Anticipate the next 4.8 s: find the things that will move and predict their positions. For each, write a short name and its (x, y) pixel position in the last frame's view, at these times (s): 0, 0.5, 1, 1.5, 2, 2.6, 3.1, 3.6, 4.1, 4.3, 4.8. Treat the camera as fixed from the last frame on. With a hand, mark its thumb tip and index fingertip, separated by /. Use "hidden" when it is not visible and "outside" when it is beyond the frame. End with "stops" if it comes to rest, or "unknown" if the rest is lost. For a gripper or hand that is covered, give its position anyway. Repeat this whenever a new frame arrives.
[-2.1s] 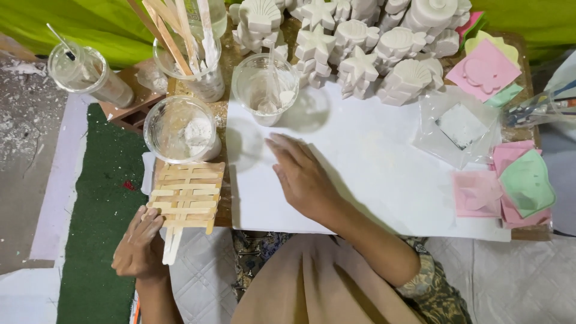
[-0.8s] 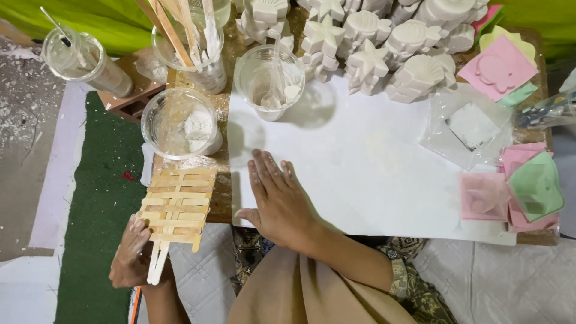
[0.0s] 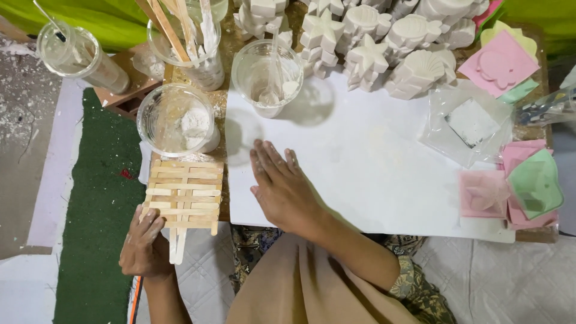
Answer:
woven popsicle-stick mat: (184, 195) (187, 192) (204, 185) stops
pink starfish mold: (483, 193) (483, 193) (483, 193) (483, 193) (483, 193) (483, 193) (483, 193) (488, 194) (484, 197) (484, 197) (467, 210)
small white square block: (472, 122) (472, 122) (472, 122) (472, 122) (472, 122) (508, 137) (504, 144) stops
left hand: (164, 215)/(161, 222) (171, 216)/(166, 221) (180, 212)/(176, 215) (202, 243)/(191, 224) (480, 190)/(478, 152) (473, 182)/(461, 138) (492, 224)/(507, 192) (479, 241)/(504, 204) (479, 235)/(485, 230) (489, 231)/(483, 229) (474, 244)/(470, 237)
right hand: (253, 189)/(252, 153) (246, 201)/(240, 167) (251, 191)/(239, 166) (335, 186)/(327, 160) (497, 162)/(529, 140) (499, 155)/(547, 141) outside (509, 229)/(522, 204) (558, 246)/(569, 221) (557, 262)/(535, 249) (513, 245)/(498, 240)

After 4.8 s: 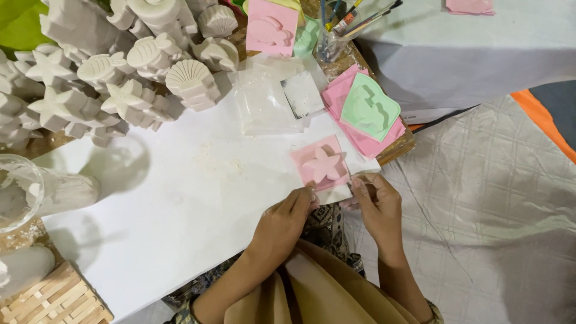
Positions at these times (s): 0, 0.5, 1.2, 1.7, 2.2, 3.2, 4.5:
pink starfish mold: (321, 165) (289, 183) (187, 181) (183, 182) (183, 185) (180, 181) (174, 183)
clear plastic mixing cup with plaster residue and spoon: (29, 191) (29, 191) (29, 191) (29, 191) (29, 191) (29, 191) (19, 238)
left hand: (316, 203)/(309, 200) (276, 227)/(273, 227) (179, 231)/(169, 228) (197, 213)/(167, 183) (192, 210)/(157, 182) (194, 214)/(157, 187) (30, 258)/(26, 262)
right hand: (356, 179)/(351, 179) (312, 198)/(316, 177) (209, 191)/(209, 183) (192, 213)/(171, 182) (189, 208)/(166, 176) (190, 209)/(164, 193) (191, 211)/(166, 193)

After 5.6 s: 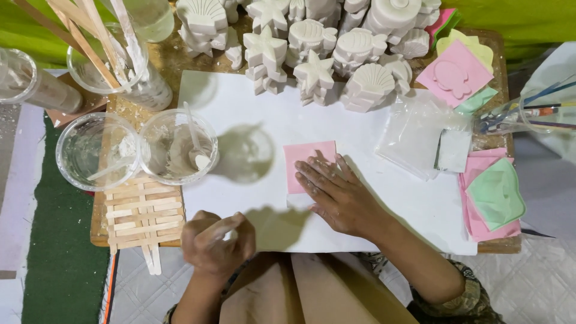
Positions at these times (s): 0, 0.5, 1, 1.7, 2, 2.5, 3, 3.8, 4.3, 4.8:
left hand: (224, 219)/(234, 217) (284, 185)/(286, 183) (303, 186)/(296, 180) (314, 194)/(317, 183) (315, 193)/(318, 185) (315, 190)/(320, 189) (313, 188)/(317, 187) (309, 190)/(308, 185) (296, 193)/(299, 190) (294, 189)/(306, 185)
right hand: (311, 203)/(298, 176) (310, 199)/(304, 166) (325, 187)/(323, 153) (331, 192)/(333, 190) (332, 191)/(330, 190) (331, 191)/(328, 188) (331, 194)/(323, 188) (319, 195)/(320, 195) (314, 193)/(318, 194) (320, 191)/(317, 193)

